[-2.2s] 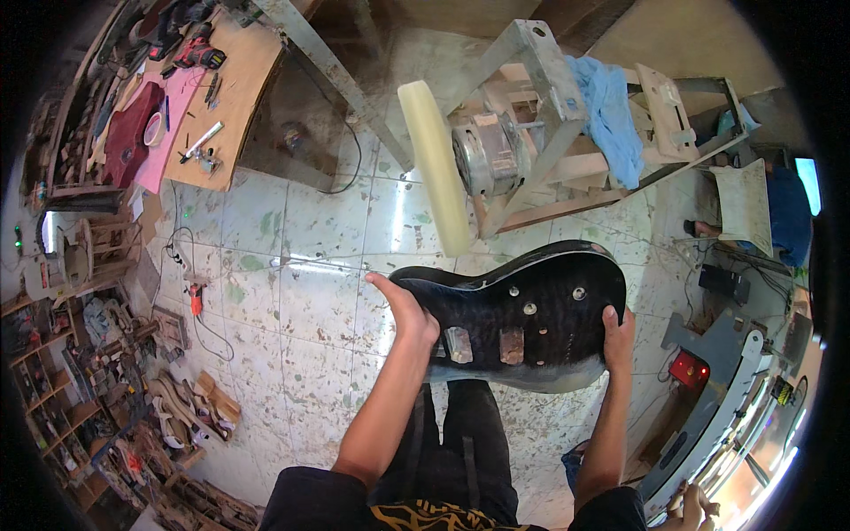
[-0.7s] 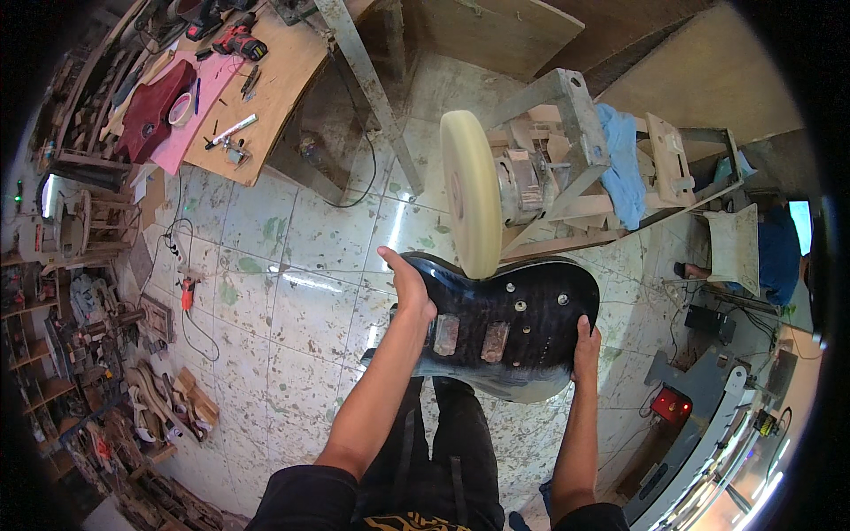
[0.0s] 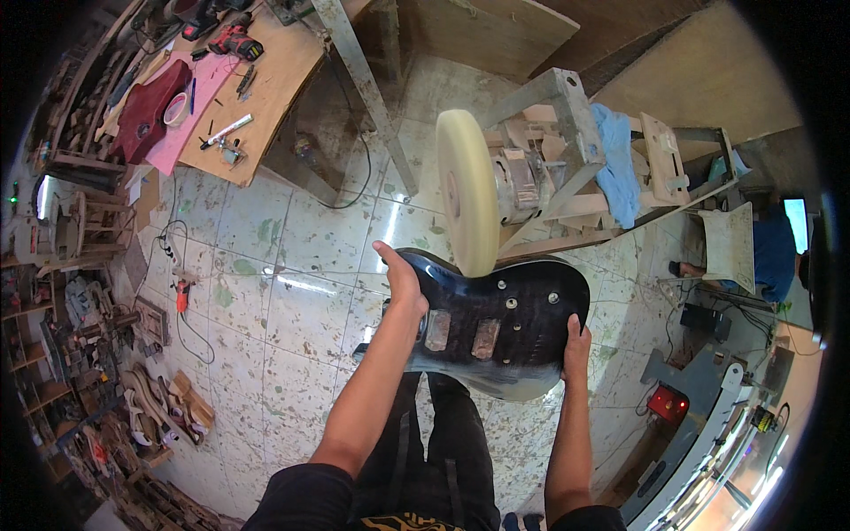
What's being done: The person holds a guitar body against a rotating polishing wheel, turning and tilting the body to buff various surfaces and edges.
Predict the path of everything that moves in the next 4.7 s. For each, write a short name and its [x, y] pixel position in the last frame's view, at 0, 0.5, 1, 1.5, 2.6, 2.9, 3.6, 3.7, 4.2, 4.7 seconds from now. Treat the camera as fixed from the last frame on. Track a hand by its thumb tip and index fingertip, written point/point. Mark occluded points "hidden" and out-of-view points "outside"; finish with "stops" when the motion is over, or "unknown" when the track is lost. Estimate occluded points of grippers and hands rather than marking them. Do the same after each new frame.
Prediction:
black and blue guitar body: [485, 325] [466, 328] [455, 330] [445, 334] [425, 339] [419, 341] [384, 345] [371, 353] [367, 358] [416, 415]
left hand: [375, 244]/[403, 256] [357, 247]/[380, 260] unknown
right hand: [573, 315]/[568, 315] [555, 323]/[546, 321] [544, 323]/[537, 321] [531, 324]/[527, 322] [511, 323]/[507, 321] [505, 323]/[501, 322] [450, 321]/[458, 318] [435, 332]/[450, 321] [584, 381]/[520, 314] [556, 431]/[563, 340]

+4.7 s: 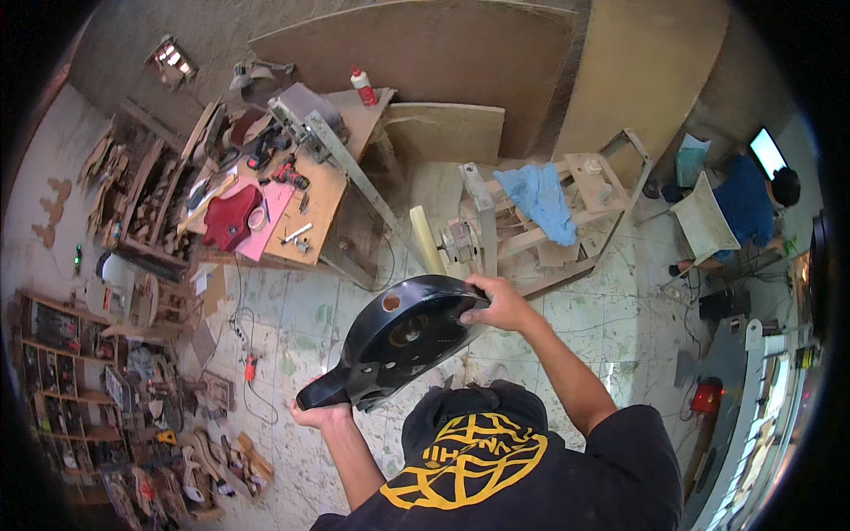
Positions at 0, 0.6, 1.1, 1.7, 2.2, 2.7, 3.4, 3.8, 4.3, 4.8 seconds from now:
black and blue guitar body: [402, 340] [431, 365] [459, 366] [489, 358] [489, 358] [491, 359] [488, 356] [486, 359] stops
left hand: [291, 399]/[307, 383] [352, 398]/[377, 382] [407, 377]/[436, 365] [449, 355]/[476, 353] [455, 365]/[475, 367] [457, 370]/[478, 374] [455, 370]/[473, 377] [451, 370]/[475, 372] [449, 366]/[470, 368] [449, 356]/[467, 359]
right hand: [461, 325]/[463, 290] [460, 349]/[463, 330] [463, 351]/[441, 333] [475, 342]/[467, 327] [467, 330]/[464, 323] [464, 323]/[464, 319] [461, 316]/[460, 317] [465, 323]/[464, 320] [464, 338]/[461, 325] [470, 342]/[467, 325]

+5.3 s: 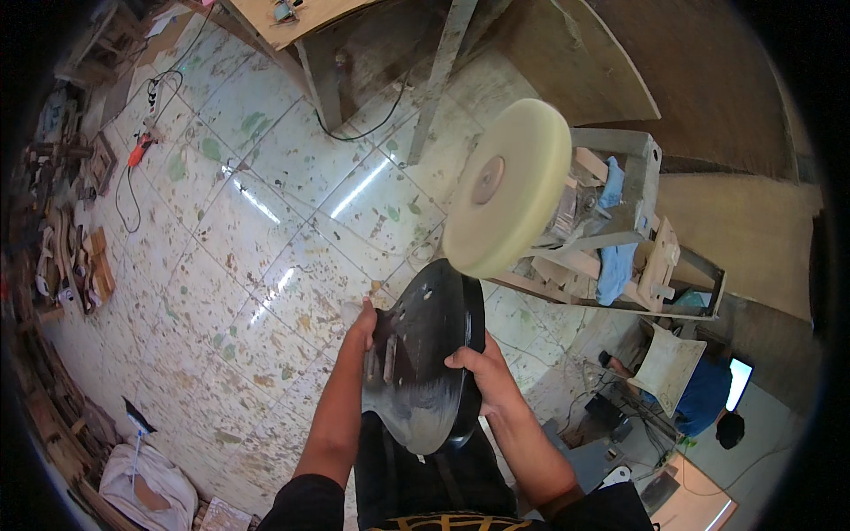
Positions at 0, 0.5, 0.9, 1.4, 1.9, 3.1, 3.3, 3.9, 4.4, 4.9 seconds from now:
black and blue guitar body: [424, 357] [418, 344] [415, 347] [420, 361] [428, 367] [322, 528] outside outside hidden [192, 530]
left hand: [369, 299]/[385, 310] [360, 296]/[377, 311] [360, 291]/[378, 307] [373, 289]/[386, 301] [379, 275]/[393, 291] [43, 400]/[128, 355] unknown
right hand: [452, 359]/[449, 324] [440, 335]/[435, 306] [439, 342]/[436, 309] [441, 379]/[449, 334] [444, 401]/[461, 350] [500, 515]/[480, 438] [381, 526]/[370, 436] unknown

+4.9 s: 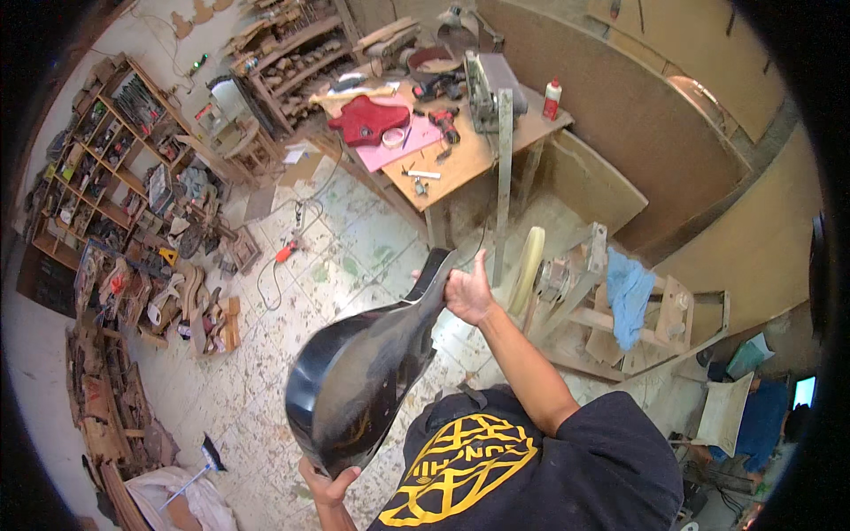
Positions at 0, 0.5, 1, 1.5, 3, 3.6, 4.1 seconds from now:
black and blue guitar body: [368, 372] [415, 421] [434, 423] [442, 413] [537, 386] [539, 379] [550, 382]
left hand: [358, 467]/[332, 436] [386, 500]/[370, 484] [399, 502]/[381, 478] [371, 497]/[377, 467] [473, 341]/[495, 360] [483, 324]/[503, 339] [499, 331]/[516, 341]
right hand: [488, 247]/[427, 262] [509, 340]/[457, 349] [526, 339]/[489, 356] [566, 302]/[515, 296] [646, 415]/[629, 397] [636, 430]/[622, 414] [636, 440]/[625, 426]

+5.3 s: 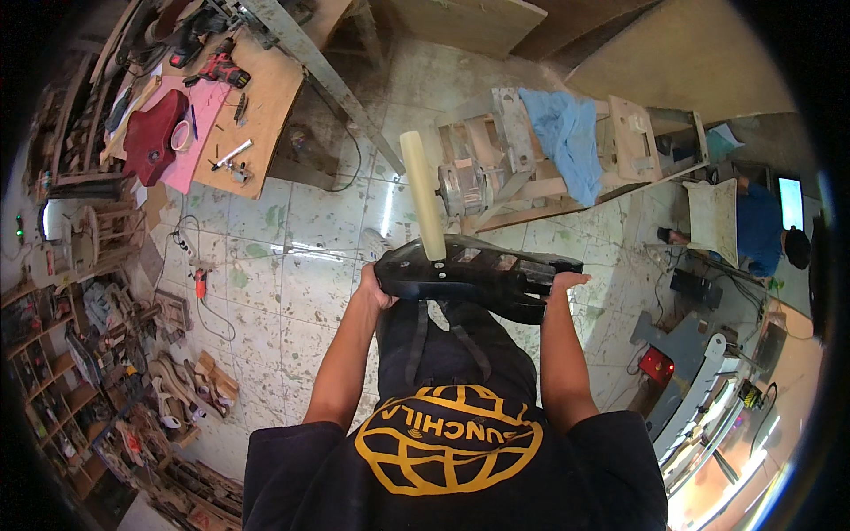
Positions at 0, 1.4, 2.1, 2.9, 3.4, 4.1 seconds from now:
black and blue guitar body: [467, 275] [473, 271] [484, 271] [506, 278] [465, 284] [497, 289]
left hand: [381, 262]/[404, 259] [388, 257]/[402, 257] [395, 255]/[414, 256] [422, 259]/[443, 259] [379, 276]/[400, 270] [408, 272]/[432, 269]
right hand: [591, 275]/[573, 261] [591, 270]/[577, 261] [605, 278]/[589, 266] [627, 297]/[615, 280] [595, 273]/[578, 255] [625, 295]/[610, 274]

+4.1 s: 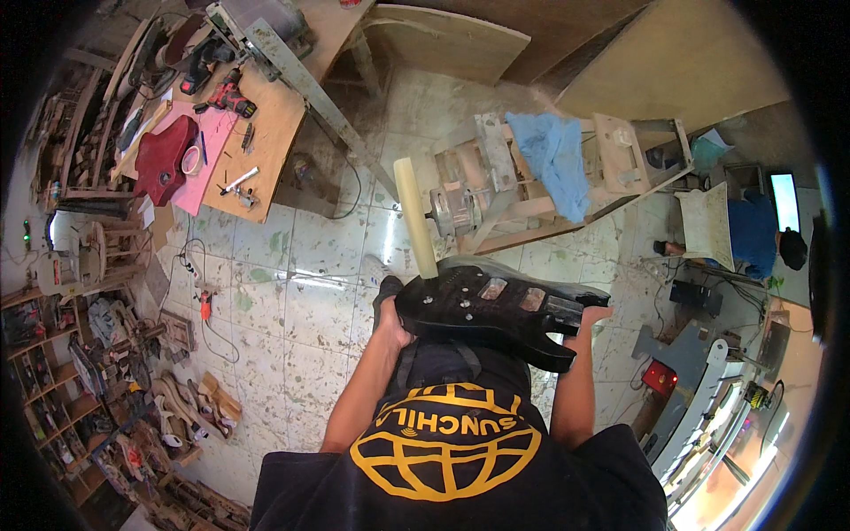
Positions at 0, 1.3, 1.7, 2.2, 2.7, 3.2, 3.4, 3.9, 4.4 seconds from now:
black and blue guitar body: [489, 307] [463, 317] [453, 318] [474, 323] [438, 325] [413, 322] [403, 322] [376, 324] [351, 328]
left hand: [403, 293]/[425, 290] [374, 316]/[397, 310] [364, 321]/[386, 312] [384, 321]/[404, 316] [350, 341]/[368, 332] [328, 344]/[344, 333] [317, 344]/[333, 332] [290, 345]/[306, 332] [266, 348]/[282, 337]
right hand: [616, 304]/[601, 286] [597, 293]/[579, 274] [588, 287]/[569, 269] [612, 301]/[594, 281] [576, 282]/[554, 265] [540, 267]/[520, 254] [525, 266]/[505, 254] [498, 272]/[480, 260] [473, 277]/[455, 263]

